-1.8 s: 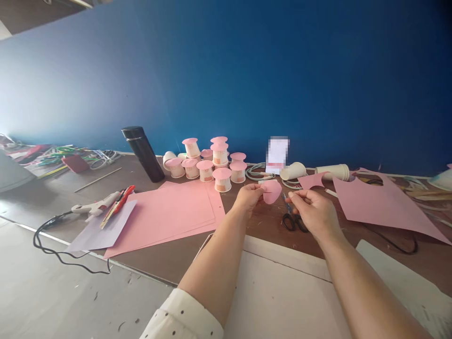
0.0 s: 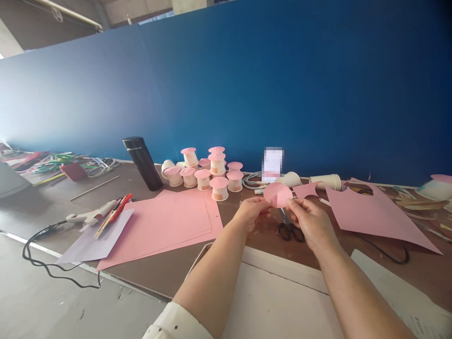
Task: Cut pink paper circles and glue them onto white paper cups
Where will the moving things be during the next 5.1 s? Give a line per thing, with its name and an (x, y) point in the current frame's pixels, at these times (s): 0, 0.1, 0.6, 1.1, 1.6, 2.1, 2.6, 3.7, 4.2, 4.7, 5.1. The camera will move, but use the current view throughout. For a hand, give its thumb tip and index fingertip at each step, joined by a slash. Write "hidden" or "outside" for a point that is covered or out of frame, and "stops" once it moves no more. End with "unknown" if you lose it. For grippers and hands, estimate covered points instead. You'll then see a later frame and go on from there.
pink paper circle: (278, 195) (276, 195) (277, 195) (277, 195) (276, 196) (280, 199) (283, 201) (290, 202) (285, 203) (278, 207) (275, 205)
left hand: (273, 201)/(272, 203) (272, 201)/(274, 203) (273, 202)/(275, 204) (274, 203)/(276, 204) (279, 204)/(277, 205) (284, 209)/(279, 210) (288, 209)/(281, 211) (274, 199)/(279, 197) (263, 194)/(268, 186) (275, 200)/(274, 202) (276, 202)/(273, 200)
right hand: (285, 199)/(286, 205) (284, 199)/(286, 205) (283, 200)/(285, 206) (284, 200)/(285, 207) (283, 201)/(285, 208) (278, 202)/(277, 202) (280, 203)/(279, 203) (314, 187)/(296, 196) (289, 202)/(286, 195) (281, 208)/(279, 194) (282, 201)/(279, 195)

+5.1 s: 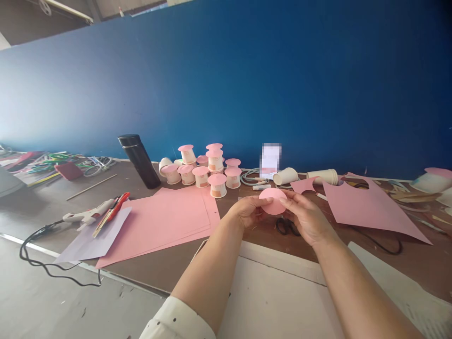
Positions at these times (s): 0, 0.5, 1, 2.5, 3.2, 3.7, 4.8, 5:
pink paper circle: (273, 201) (277, 200) (274, 202) (279, 204) (280, 203) (282, 202) (277, 203) (276, 203)
left hand: (273, 198)/(271, 196) (271, 190)/(271, 196) (273, 197)/(270, 197) (276, 198)/(272, 202) (279, 201)/(270, 205) (278, 201)/(274, 199) (281, 202)/(276, 203) (279, 202)/(273, 204)

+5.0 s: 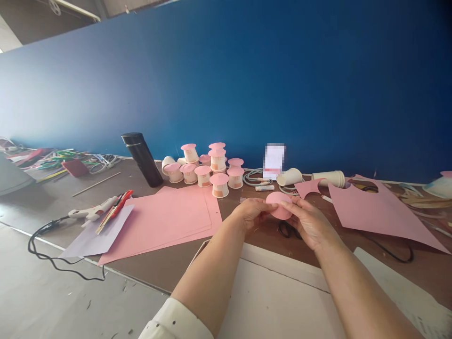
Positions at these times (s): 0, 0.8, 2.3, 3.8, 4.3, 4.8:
pink paper circle: (280, 204) (278, 205) (279, 205) (250, 198) hidden hidden
left hand: (283, 204)/(276, 205) (281, 204)/(276, 204) (282, 205)/(277, 205) (242, 199)/(236, 182) (254, 200)/(259, 196) (256, 198)/(259, 198)
right hand: (281, 199)/(278, 195) (283, 197)/(279, 194) (285, 197)/(285, 194) (287, 179)/(294, 177) (283, 179)/(288, 179) (292, 181)/(298, 182)

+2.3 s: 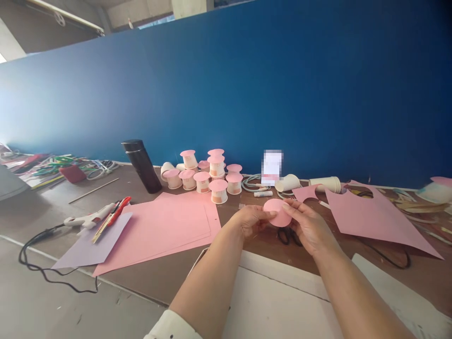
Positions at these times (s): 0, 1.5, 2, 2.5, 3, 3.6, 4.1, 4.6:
pink paper circle: (278, 212) (250, 204) hidden hidden hidden hidden (248, 200) (248, 200)
white paper cup: (287, 184) (287, 184) (285, 181) (289, 183) (299, 182) (269, 192) (251, 185) (222, 173)
left hand: (280, 212)/(276, 212) (241, 205)/(235, 188) (252, 206)/(257, 202) (255, 204)/(257, 204) (255, 203)/(257, 204) (257, 184)/(259, 191) (253, 190)/(250, 186) (228, 180)/(227, 177)
right hand: (283, 203)/(283, 200) (285, 185)/(291, 183) (281, 185)/(285, 185) (290, 187)/(296, 188) (310, 191)/(310, 193) (283, 200)/(288, 202) (307, 197)/(310, 205) (288, 201)/(285, 202)

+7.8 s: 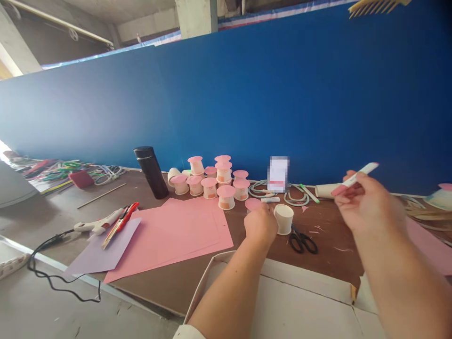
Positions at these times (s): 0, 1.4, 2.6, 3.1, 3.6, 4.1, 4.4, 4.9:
white paper cup: (283, 219) (283, 219) (283, 219) (282, 220) (283, 217) (298, 207) (294, 209) (275, 199)
white marker with pink end: hidden (316, 201) (328, 216) (304, 216) (300, 215) (327, 212) (323, 213) (336, 216)
left hand: (271, 209)/(270, 213) (296, 213)/(293, 225) (255, 220)/(253, 224) (254, 211)/(251, 213) (262, 207)/(261, 208) (281, 199)/(290, 210) (292, 213)/(288, 208) (273, 206)/(275, 205)

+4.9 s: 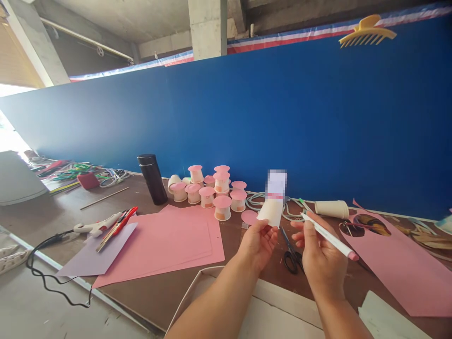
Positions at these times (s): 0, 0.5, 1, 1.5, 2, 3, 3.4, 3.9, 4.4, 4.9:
white paper cup: (270, 213) (274, 210) (273, 210) (277, 210) (278, 213) stops
white marker with pink end: (329, 236) (319, 239) (313, 242) (312, 238) stops
left hand: (268, 220)/(269, 219) (275, 223)/(274, 221) (272, 220)/(277, 220) (273, 221)/(276, 222) stops
right hand: (307, 221)/(305, 211) (296, 223)/(295, 215) (291, 225)/(290, 217) (288, 226)/(293, 224) (290, 226)/(295, 224) (291, 225)/(294, 225) (291, 225)/(294, 225) (291, 226)/(294, 226) stops

